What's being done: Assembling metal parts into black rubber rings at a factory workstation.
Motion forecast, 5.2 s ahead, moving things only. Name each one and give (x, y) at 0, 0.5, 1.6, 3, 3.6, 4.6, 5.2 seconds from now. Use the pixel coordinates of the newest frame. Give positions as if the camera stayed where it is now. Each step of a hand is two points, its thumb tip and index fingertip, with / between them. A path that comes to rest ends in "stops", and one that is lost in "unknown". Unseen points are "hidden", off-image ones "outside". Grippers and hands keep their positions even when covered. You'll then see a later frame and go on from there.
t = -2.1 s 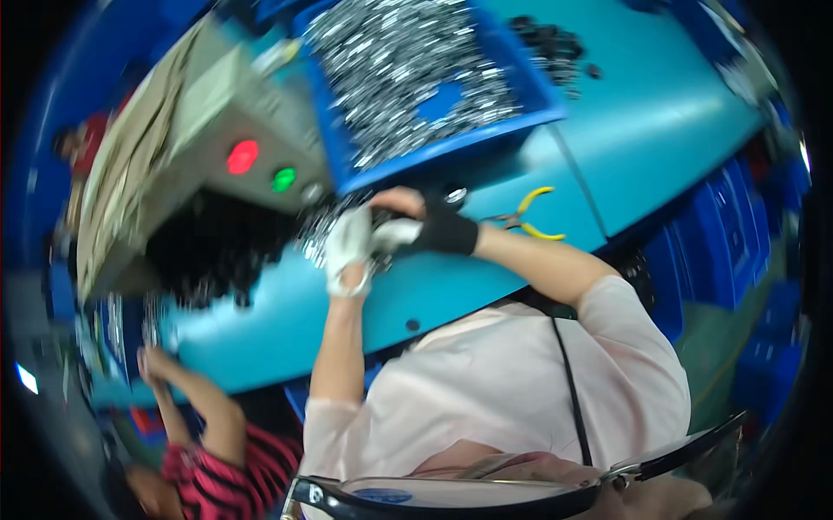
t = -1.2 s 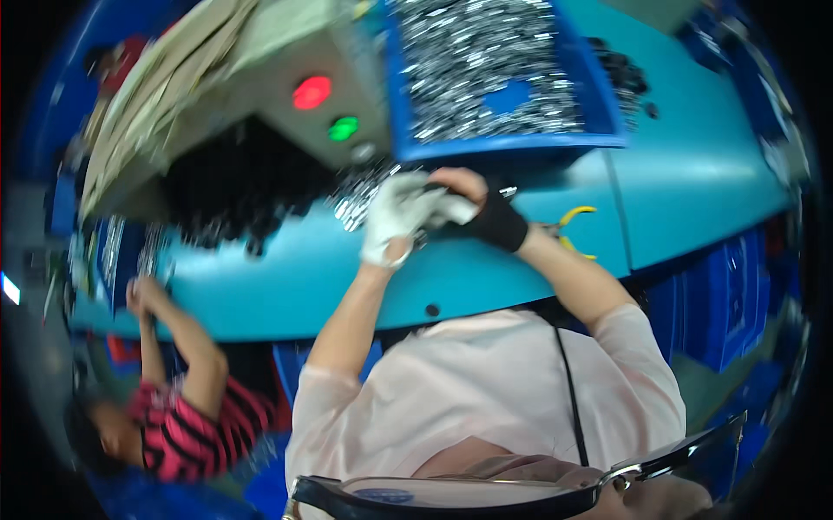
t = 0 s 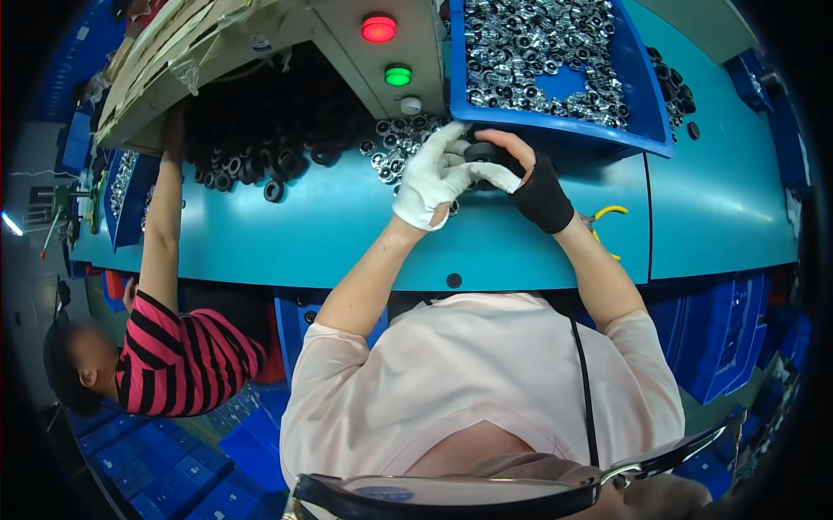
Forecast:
black rubber ring with metal hub: (487, 156) (493, 151) (496, 167) (510, 200) (493, 183) (480, 184) hidden
left hand: (470, 171)/(465, 132) (471, 163)/(467, 130) (478, 167)/(478, 149) (509, 183)/(512, 176) (485, 158)/(494, 159) (467, 168)/(478, 167) (317, 327)/(317, 330)
right hand: (481, 174)/(479, 137) (492, 166)/(489, 142) (482, 178)/(490, 160) (500, 219)/(493, 207) (487, 203)/(493, 201) (476, 204)/(475, 201) (477, 210)/(472, 195)

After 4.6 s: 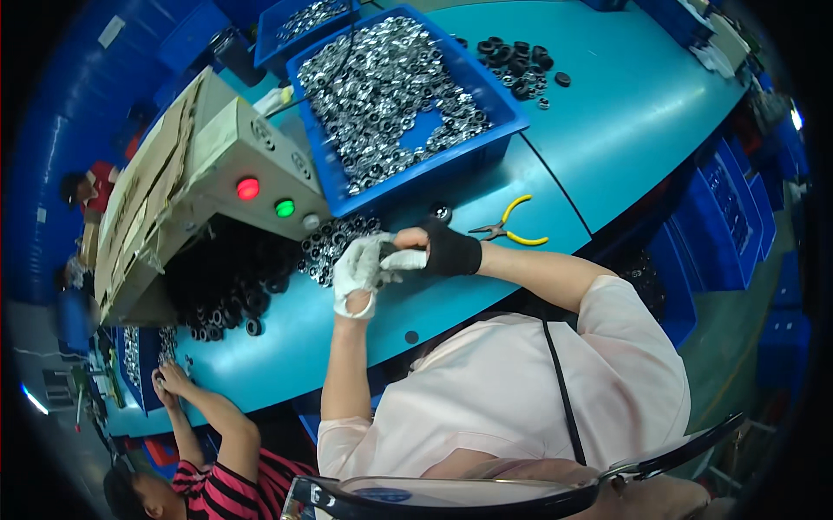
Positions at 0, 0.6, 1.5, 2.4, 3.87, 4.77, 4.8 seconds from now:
black rubber ring: hidden hidden hidden hidden (340, 258) (320, 282) (320, 282)
chrome metal hub: hidden hidden hidden (375, 232) (357, 250) stops
left hand: (370, 246)/(383, 240) (338, 424)/(342, 427) (270, 208)/(258, 189) (236, 221)/(238, 213) (321, 263)/(332, 245) (301, 300)/(339, 251) (301, 300)/(339, 250)
right hand: (392, 270)/(394, 267) (401, 273)/(390, 263) (421, 252)/(413, 239) (379, 245)/(369, 225) (370, 262)/(355, 240) stops

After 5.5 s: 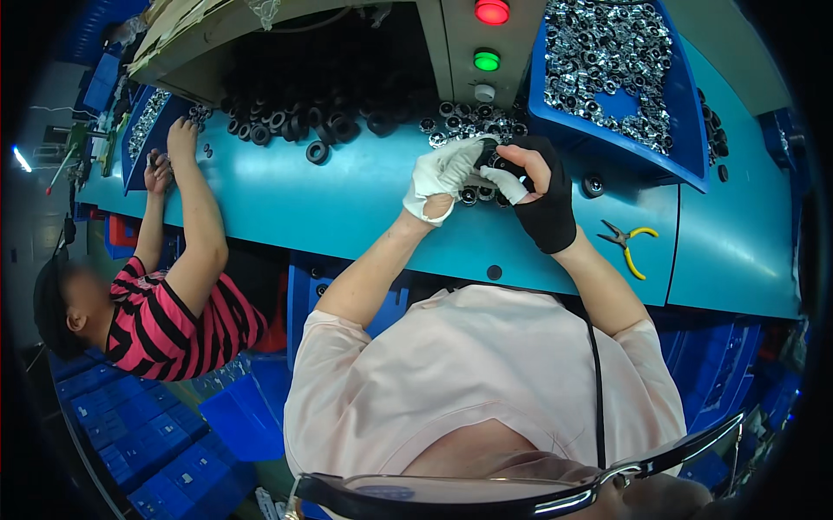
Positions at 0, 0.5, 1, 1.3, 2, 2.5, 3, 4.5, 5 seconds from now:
black rubber ring: (488, 153) (491, 154) (497, 176) (512, 171) (497, 168) (489, 175) (499, 176) (491, 178) (492, 178)
chrome metal hub: (502, 160) (498, 162) (501, 181) hidden hidden hidden hidden (491, 178) (492, 178)
left hand: (471, 148)/(488, 142) (490, 163)/(497, 149) (500, 184)/(501, 165) (494, 168)/(500, 156) (491, 174)/(492, 156) (498, 183)/(488, 164) (501, 172)/(495, 162) (462, 152)/(485, 172) (465, 155)/(487, 168)
right hand: (496, 177)/(502, 151) (497, 181)/(500, 153) (507, 190)/(513, 171) (497, 182)/(505, 163) (498, 186)/(498, 159) (498, 197)/(494, 160) (500, 190)/(500, 156) (495, 197)/(490, 160) (495, 196)/(492, 159)

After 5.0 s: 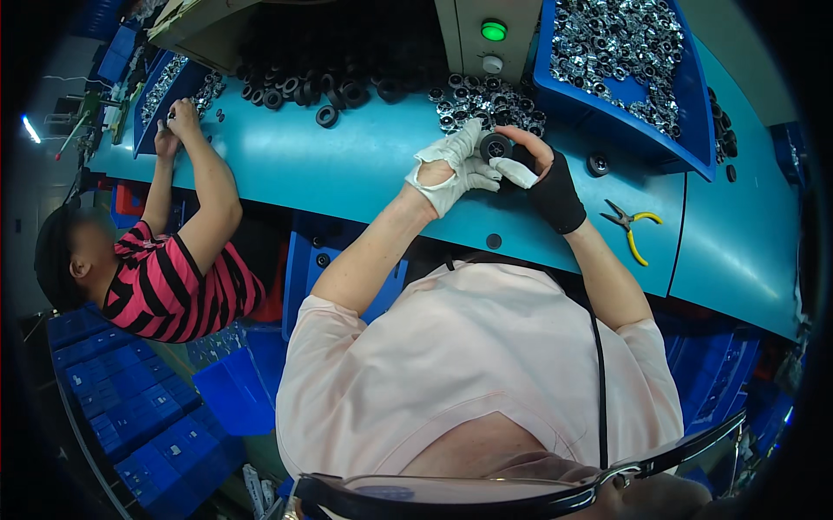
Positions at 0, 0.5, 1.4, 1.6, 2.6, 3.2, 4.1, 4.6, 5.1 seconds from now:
black rubber ring: (496, 148) (437, 160) (459, 143) (459, 141) hidden hidden hidden hidden hidden
chrome metal hub: (496, 148) (437, 160) (459, 143) (459, 141) hidden hidden hidden hidden hidden
left hand: (471, 124)/(492, 138) (434, 150)/(441, 153) (454, 151)/(458, 138) (455, 147)/(458, 134) (341, 276)/(338, 268) (424, 12)/outside (378, 15)/(372, 6) (474, 130)/(485, 116) (478, 130)/(490, 121)
right hand: (498, 165)/(497, 130) (532, 175)/(527, 151) (543, 151)/(540, 131) (541, 151)/(540, 133) (552, 136)/(550, 124) (514, 161)/(513, 140) (521, 149)/(523, 123) (510, 144)/(511, 115) (514, 149)/(516, 122)

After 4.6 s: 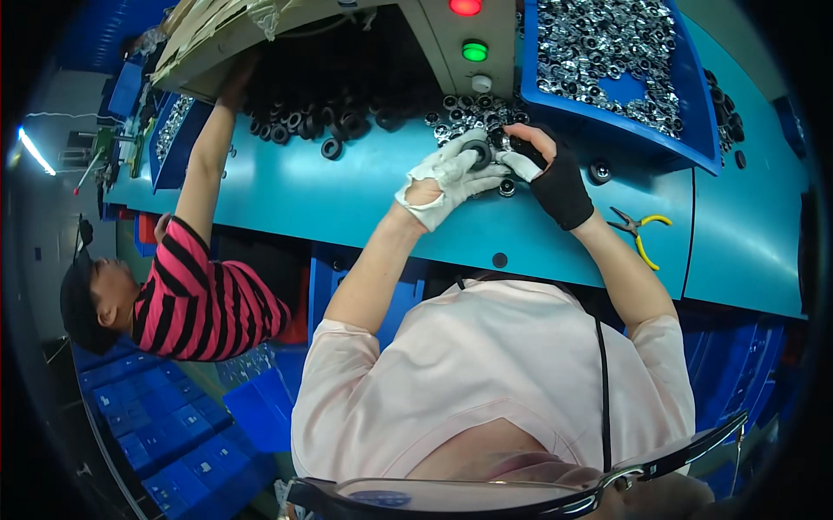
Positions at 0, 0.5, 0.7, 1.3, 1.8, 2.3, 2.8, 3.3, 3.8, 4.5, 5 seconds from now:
black rubber ring: (476, 155) (483, 155) (480, 153) (474, 155) (462, 155) (470, 154) (497, 157) (497, 167) (509, 175) (518, 169) (512, 161)
chrome metal hub: (501, 143) (509, 151) (508, 153) (503, 155) (501, 159) (501, 160) (506, 163) (500, 170) (510, 179) hidden hidden
left hand: (470, 152)/(482, 134) (474, 151)/(487, 139) (470, 150)/(480, 135) (466, 158)/(488, 145) (457, 163)/(474, 139) (461, 159)/(477, 137) (490, 165)/(502, 142) (511, 179)/(506, 154) (516, 183)/(509, 164) (501, 163)/(512, 160) (493, 152)/(501, 142)
right hand: (508, 160)/(506, 131) (513, 165)/(513, 137) (510, 169)/(509, 141) (505, 174)/(506, 145) (505, 175)/(505, 146) (504, 176)/(505, 148) (509, 179)/(508, 156) (510, 180)/(512, 145) (515, 186)/(521, 168) (509, 175)/(513, 156) (512, 163)/(508, 149)

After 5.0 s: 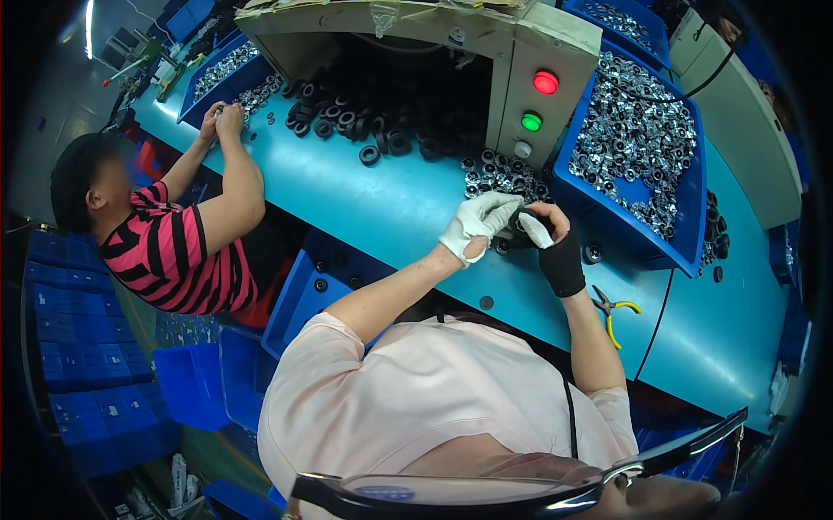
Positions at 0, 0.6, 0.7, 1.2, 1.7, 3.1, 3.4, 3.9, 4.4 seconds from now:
black rubber ring: (523, 221) (524, 205) (525, 208) (531, 211) (513, 211) (482, 211) hidden hidden hidden
chrome metal hub: hidden (524, 205) (525, 208) hidden hidden (482, 211) hidden hidden hidden
left hand: (511, 208)/(519, 203) (506, 204)/(513, 197) (508, 207)/(516, 198) (517, 214)/(523, 199) (517, 213)/(512, 204) (484, 196)/(487, 208) (358, 285)/(352, 285) (469, 103)/(471, 92) (456, 75)/(456, 67)
right hand: (523, 223)/(523, 210) (532, 214)/(525, 197) (527, 216)/(525, 198) (525, 217)/(531, 200) (513, 231)/(523, 202) (541, 216)/(546, 195) (514, 247)/(522, 229) (504, 248)/(513, 229) (495, 246)/(491, 225)

